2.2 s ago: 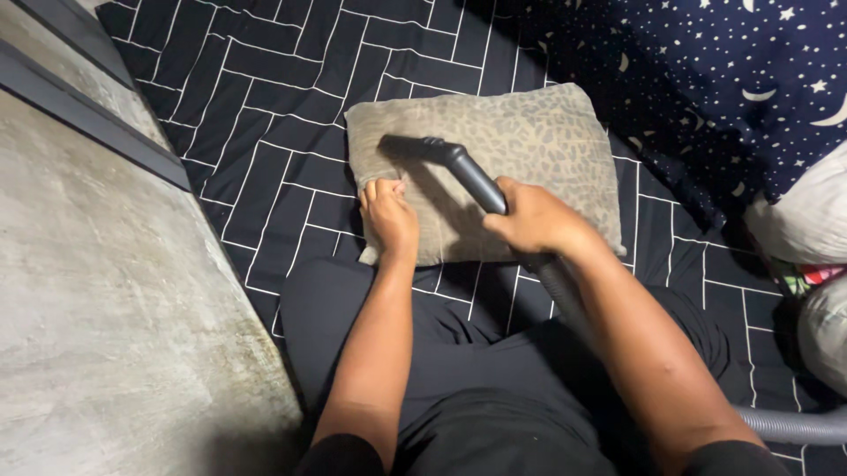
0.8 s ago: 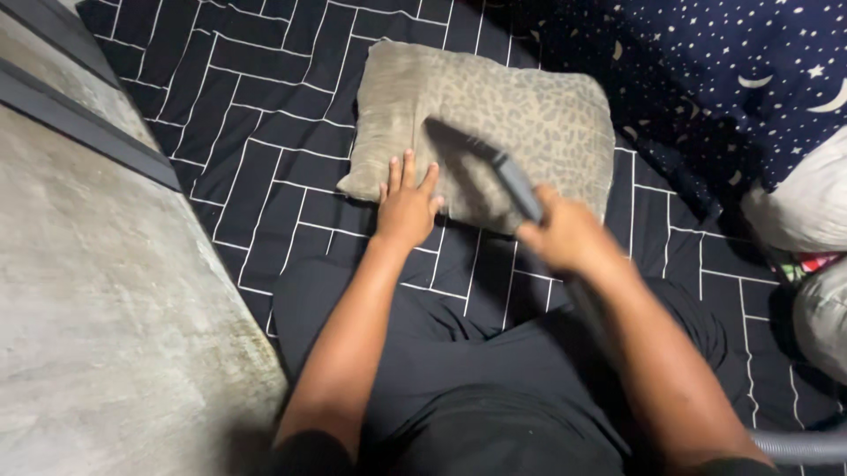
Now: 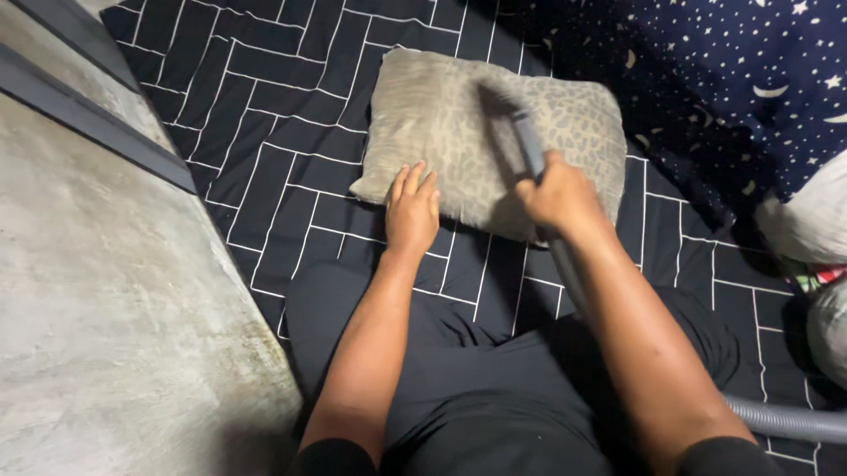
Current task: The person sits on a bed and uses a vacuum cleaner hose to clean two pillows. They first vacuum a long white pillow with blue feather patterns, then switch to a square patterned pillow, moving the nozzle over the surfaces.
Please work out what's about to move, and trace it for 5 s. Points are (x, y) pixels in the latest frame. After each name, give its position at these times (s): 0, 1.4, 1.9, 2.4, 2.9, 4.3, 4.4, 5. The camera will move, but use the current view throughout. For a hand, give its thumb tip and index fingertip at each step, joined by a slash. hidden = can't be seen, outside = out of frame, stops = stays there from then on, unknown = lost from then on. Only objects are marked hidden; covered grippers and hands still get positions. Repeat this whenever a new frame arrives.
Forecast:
vacuum hose with black nozzle: (532, 151) (499, 225) (521, 184) (476, 218) (520, 226) (594, 221) (586, 171) (599, 158)
left hand: (436, 193)/(433, 173) (387, 180)/(384, 172) (378, 175)/(375, 169) (369, 175)/(360, 166) (373, 176)/(368, 169) (523, 229)/(516, 189) (532, 215)/(520, 190) (536, 226)/(549, 183)
right hand: (517, 193)/(537, 169) (509, 250)/(522, 217) (510, 236)/(529, 210) (493, 236)/(504, 207) (519, 262)/(533, 230) (575, 246)/(603, 229) (568, 200)/(600, 191) (582, 183)/(617, 186)

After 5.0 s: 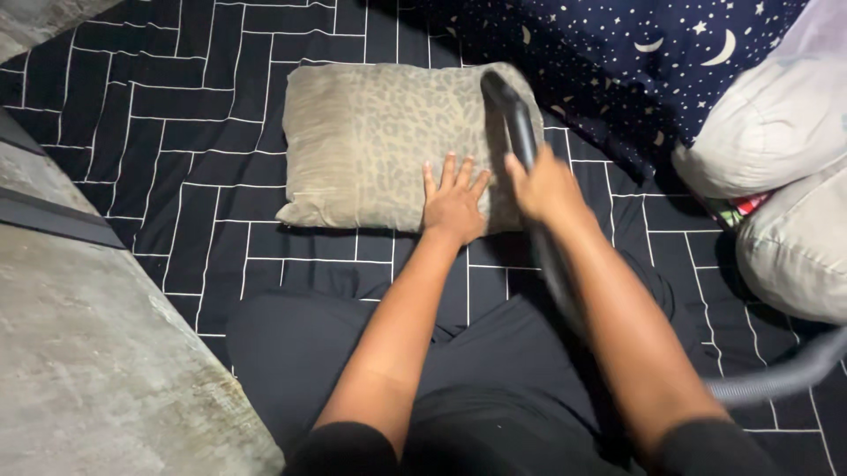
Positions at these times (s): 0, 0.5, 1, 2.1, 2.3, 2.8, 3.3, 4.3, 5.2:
vacuum hose with black nozzle: (523, 139) (554, 200) (584, 255) (561, 197) (563, 241) (542, 215) (564, 239) (569, 183) (527, 159)
left hand: (479, 216)/(483, 171) (492, 210)/(486, 169) (487, 222)/(487, 170) (475, 204)/(479, 175) (469, 193)/(479, 183) (437, 216)/(431, 181) (436, 219)/(426, 181) (438, 219)/(410, 176) (437, 219)/(409, 176)
right hand: (511, 167)/(546, 162) (541, 214)/(576, 205) (569, 261)/(587, 268) (544, 214)/(567, 217) (554, 251)/(573, 259) (527, 235)/(553, 225) (546, 265)/(574, 263) (538, 220)/(568, 216) (519, 180)/(550, 166)

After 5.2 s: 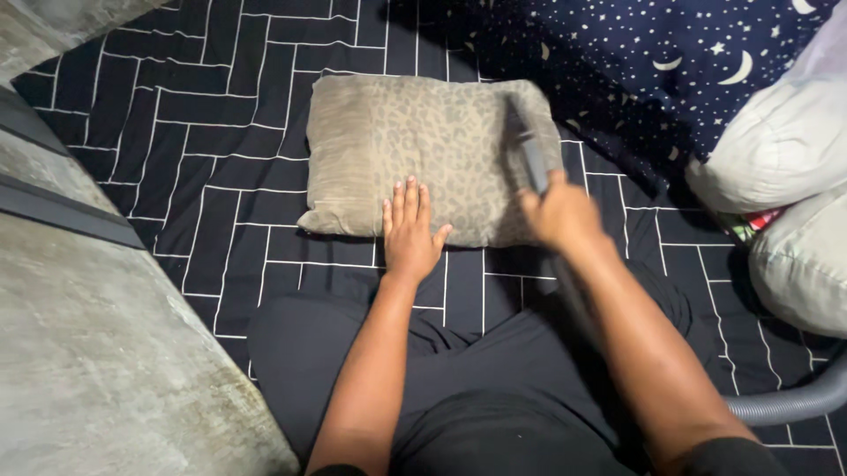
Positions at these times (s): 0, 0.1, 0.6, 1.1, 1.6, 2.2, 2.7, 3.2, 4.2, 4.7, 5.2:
beige leopard-print pillow: (434, 161) (434, 161) (434, 161) (434, 161) (434, 161) (434, 161) (434, 161) (442, 164) (409, 164) (426, 181) (428, 184)
vacuum hose with black nozzle: (537, 169) (506, 185) (536, 139) (493, 209) (564, 206) (503, 254) (545, 213) (478, 159) (618, 250) stops
left hand: (448, 226)/(421, 184) (448, 226)/(422, 184) (450, 226)/(423, 183) (450, 229)/(426, 186) (392, 210)/(384, 189) (388, 203)/(367, 178) (373, 201)/(361, 185) (392, 207)/(392, 202) (370, 99)/(384, 77) (424, 206)/(411, 164) (428, 152)/(422, 114)
right hand: (529, 190)/(559, 177) (516, 196)/(539, 182) (509, 173)/(537, 167) (500, 218)/(521, 210) (529, 238)/(552, 233) (512, 261)/(533, 252) (519, 243)/(545, 237) (470, 186)/(498, 180) (571, 169)/(566, 120) (452, 217)/(460, 174) (449, 168)/(454, 128)

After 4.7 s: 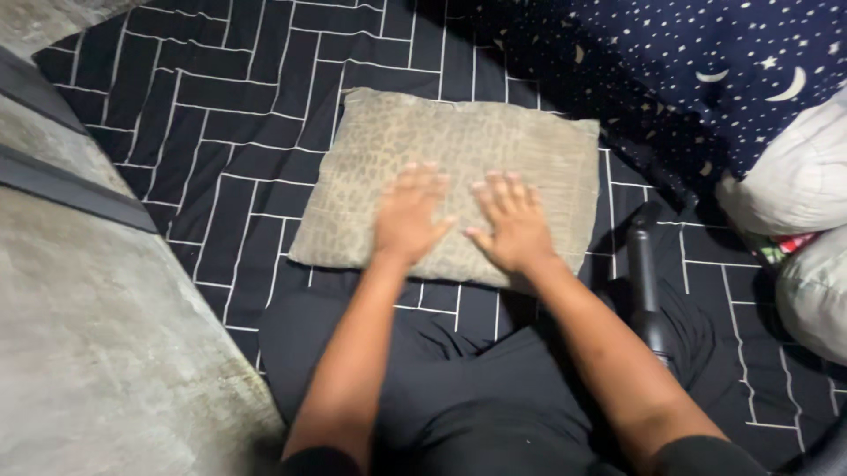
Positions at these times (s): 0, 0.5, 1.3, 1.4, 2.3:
beige leopard-print pillow: (450, 189) (451, 192) (452, 192) (457, 194) (404, 185)
left hand: (447, 214)/(435, 170) (453, 159)/(450, 119) (391, 195)/(358, 163) (400, 195)/(362, 168) (346, 200)/(290, 201)
right hand: (475, 227)/(485, 182) (474, 176)/(483, 135) (536, 210)/(570, 184) (528, 213)/(571, 193) (511, 212)/(491, 200)

